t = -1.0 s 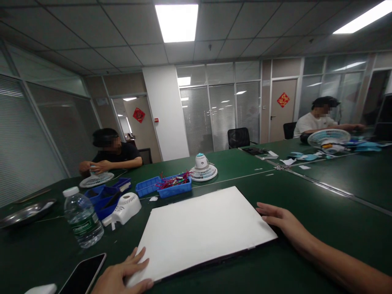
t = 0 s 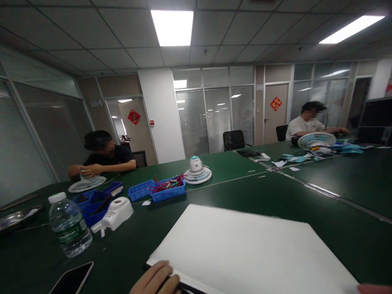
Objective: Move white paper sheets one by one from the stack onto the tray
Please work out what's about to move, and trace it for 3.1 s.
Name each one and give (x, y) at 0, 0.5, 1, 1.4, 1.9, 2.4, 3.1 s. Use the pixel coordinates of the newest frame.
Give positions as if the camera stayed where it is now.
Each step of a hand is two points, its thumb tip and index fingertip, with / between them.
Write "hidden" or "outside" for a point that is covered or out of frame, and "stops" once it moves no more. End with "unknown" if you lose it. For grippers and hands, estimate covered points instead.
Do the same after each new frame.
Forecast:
black flat panel tray: (233, 271) (252, 274) (278, 252) (279, 252) (215, 255) (201, 248) (192, 245)
translucent grey sheet: hidden hidden hidden hidden hidden (266, 201) (193, 241)
white paper sheet: (258, 248) (321, 261) (323, 234) (323, 219) (312, 212) (301, 204) (301, 204)
clear frosted plastic plate: (262, 245) (325, 257) (326, 230) (326, 214) (315, 208) (303, 202) (303, 202)

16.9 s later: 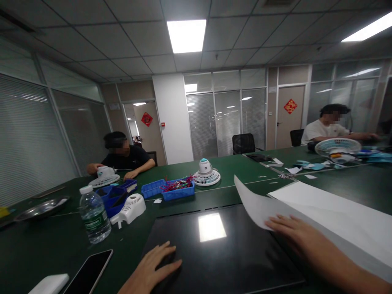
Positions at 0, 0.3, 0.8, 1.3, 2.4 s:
black flat panel tray: (220, 249) (211, 245) stops
translucent grey sheet: hidden (237, 235) (209, 243) (203, 248) (211, 244)
left hand: outside/(181, 264) (168, 277)/(169, 247) (155, 276)/(156, 249) outside/(167, 257) outside/(169, 253)

